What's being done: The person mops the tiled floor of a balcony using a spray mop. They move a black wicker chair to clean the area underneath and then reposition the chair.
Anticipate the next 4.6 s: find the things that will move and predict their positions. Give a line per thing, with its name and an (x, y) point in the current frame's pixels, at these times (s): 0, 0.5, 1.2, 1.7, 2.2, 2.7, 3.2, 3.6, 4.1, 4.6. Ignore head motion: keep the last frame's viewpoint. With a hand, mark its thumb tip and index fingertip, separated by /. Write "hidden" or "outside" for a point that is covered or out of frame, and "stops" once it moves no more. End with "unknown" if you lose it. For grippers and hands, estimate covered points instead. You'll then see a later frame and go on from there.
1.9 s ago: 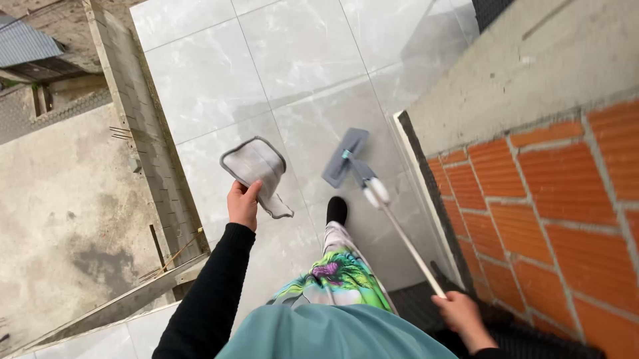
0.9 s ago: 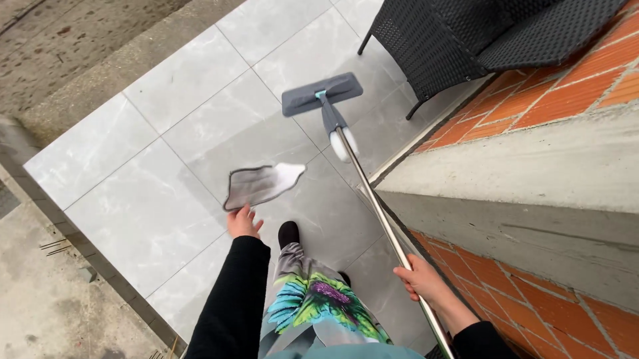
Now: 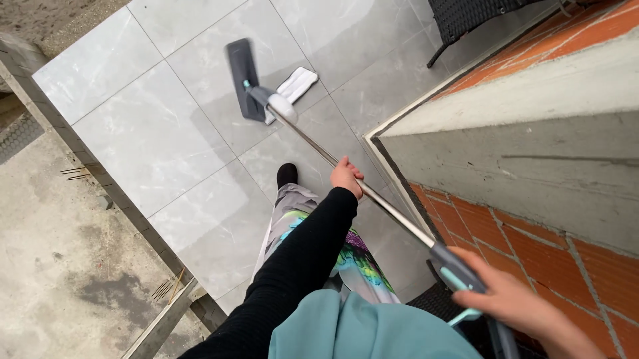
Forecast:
spray mop with grey head: (329, 160) (335, 165) (330, 125) (352, 169) (350, 172) (337, 150) (314, 70) (317, 30) outside outside
white mop pad with grey edge: (294, 90) (294, 90) (294, 90) (294, 90) (294, 90) (297, 102) (275, 28) outside outside outside
left hand: (345, 158)/(347, 164) (350, 157)/(353, 164) (366, 147)/(359, 151) (375, 176)/(374, 181) (369, 183)/(374, 179) (357, 155)/(359, 162) (344, 95)/(339, 96) (336, 49)/(327, 52) outside outside
right hand: (456, 299)/(445, 250) (459, 272)/(442, 245) (429, 235)/(411, 216) (488, 270)/(434, 253) (470, 284)/(413, 269) (475, 245)/(407, 241) (310, 153)/(338, 157) (311, 83)/(348, 34) outside outside

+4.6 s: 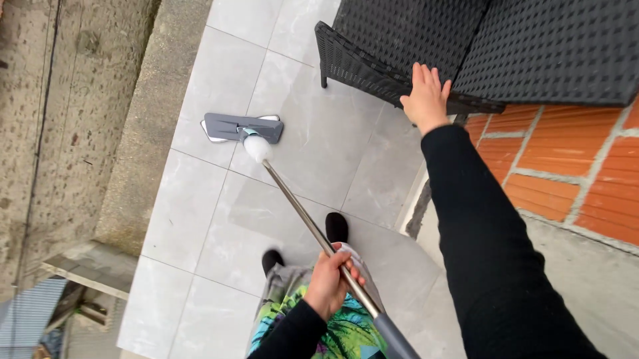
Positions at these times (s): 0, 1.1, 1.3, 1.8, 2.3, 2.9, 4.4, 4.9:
spray mop with grey head: (305, 217) (236, 224) (240, 238) (225, 247) (242, 254) (257, 264) outside outside
white mop pad with grey edge: (240, 129) (251, 136) (257, 144) (253, 148) (259, 153) (259, 157) (441, 326) (423, 340)
black wicker armchair: (459, 45) (383, 215) (371, 259) (370, 277) outside outside (537, 352) (537, 352)
left hand: (348, 254)/(340, 248) (246, 245)/(248, 244) (246, 261)/(250, 260) (223, 275)/(219, 273) (243, 274)/(236, 272) (260, 275)/(257, 278) outside outside
right hand: (406, 97)/(419, 63) (339, 315)/(347, 303) outside outside (314, 315)/(336, 324) outside outside outside

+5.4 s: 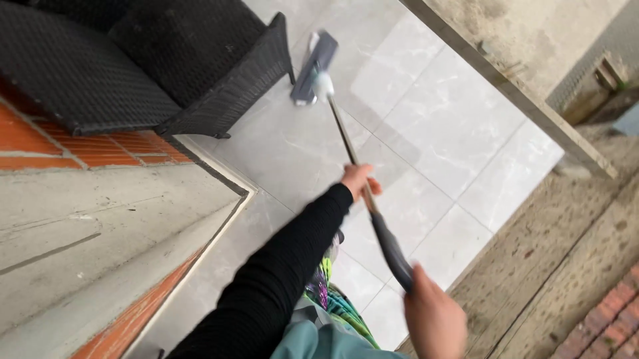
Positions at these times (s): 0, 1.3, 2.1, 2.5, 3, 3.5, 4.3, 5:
spray mop with grey head: (351, 155) (311, 58) (432, 152) (489, 219) (492, 298) (430, 267) (316, 247) (376, 348)
white mop pad with grey edge: (312, 68) outside (457, 52) (526, 152) (552, 254) (473, 199) (299, 170) (394, 282)
left hand: (374, 168)/(370, 170) (330, 102)/(326, 98) (422, 211)/(417, 182) (466, 262)/(463, 236) (464, 320)/(459, 318) (414, 314)/(412, 298) (333, 282)/(326, 263) outside/(373, 354)
right hand: (413, 295)/(419, 269) (329, 159)/(335, 143) (420, 270)/(428, 250) (456, 317)/(468, 303) outside/(448, 358) outside outside outside

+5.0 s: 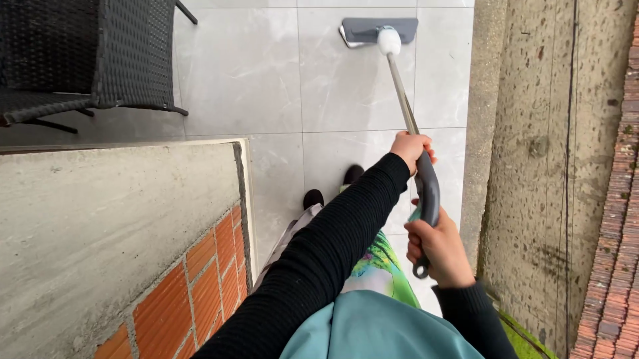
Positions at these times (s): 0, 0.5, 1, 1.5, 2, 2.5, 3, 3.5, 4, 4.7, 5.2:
spray mop with grey head: (406, 110) (409, 56) (453, 233) (462, 206) (473, 114) (493, 227) (489, 347) (443, 262) (394, 258) (342, 207) (343, 292)
white mop pad with grey edge: (373, 35) (404, 91) (434, 146) (468, 137) (464, 64) (492, 148) (475, 273) (437, 207) (359, 198) (325, 225) (297, 248)
left hand: (431, 144)/(419, 139) (434, 109)/(405, 97) (485, 309)/(461, 278) (465, 261)/(451, 236) (458, 180)/(446, 146) (494, 274)/(479, 250) outside (439, 266)/(439, 271) (413, 277)/(409, 271) (358, 213)/(337, 194) (378, 297)/(361, 276)
right hand: (407, 224)/(410, 204) (421, 123)/(410, 121) (485, 344)/(468, 341) (460, 296)/(459, 295) (447, 193)/(448, 187) (490, 327)/(487, 319) outside outside outside (354, 301)/(356, 295) outside

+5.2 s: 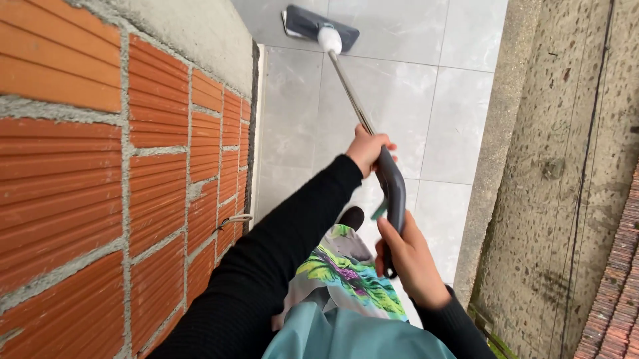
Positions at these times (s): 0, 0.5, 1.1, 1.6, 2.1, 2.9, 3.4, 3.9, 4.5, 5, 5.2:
spray mop with grey head: (357, 108) (329, 99) (334, 87) (360, 208) (357, 190) (416, 217) (432, 162) (466, 137) (411, 219) (383, 192) (387, 185)
white mop pad with grey edge: (316, 30) (298, 24) (295, 17) (304, 157) (320, 129) (358, 133) (409, 81) (356, 140) (304, 199) (278, 170) (279, 171)
left hand: (391, 145)/(374, 132) (357, 130)/(347, 121) (368, 113)/(342, 101) (388, 213)/(376, 204) (382, 202)/(372, 198) (432, 225)/(425, 227) (457, 196)/(419, 174) (428, 196)/(417, 190) (427, 201)/(431, 207) (353, 265)/(349, 261) (307, 325)/(295, 336)
right hand: (380, 219)/(382, 228) (332, 206)/(341, 184) (358, 164)/(350, 166) (462, 342)/(434, 334) (397, 313)/(400, 296) unknown

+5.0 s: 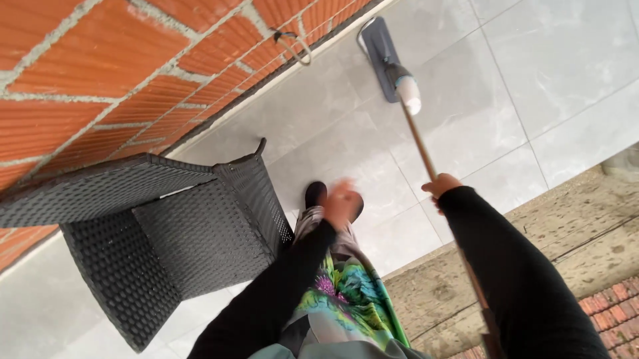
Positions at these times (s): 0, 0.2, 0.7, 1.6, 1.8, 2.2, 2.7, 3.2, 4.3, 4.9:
spray mop with grey head: (431, 175) (443, 171) (375, 225) (529, 231) (537, 240) (531, 251) (535, 256) (551, 241) (507, 258) (476, 249)
white mop pad with grey edge: (377, 58) (375, 60) (295, 119) (495, 115) (509, 132) (533, 129) (565, 124) (600, 119) (588, 142) (598, 181)
black wicker armchair: (170, 239) (170, 239) (175, 236) (317, 162) (363, 155) (433, 91) (464, 65) (438, 65) (538, 7) (571, 52)
left hand: (354, 199)/(356, 192) (258, 204)/(235, 203) (263, 220)/(244, 215) (378, 249)/(375, 237) (396, 255)/(395, 237) (492, 184)/(502, 168) (418, 161)/(399, 147) (334, 64)/(305, 68) (492, 112)/(487, 118) (450, 287)/(438, 283)
right hand: (426, 192)/(432, 187) (444, 197)/(449, 192) (377, 239)/(381, 235) (528, 256)/(529, 265) (535, 269)/(538, 280) (528, 273)/(532, 284) (530, 272)/(527, 282) (538, 256)/(539, 255) (491, 284)/(480, 295) (446, 331)/(441, 316)

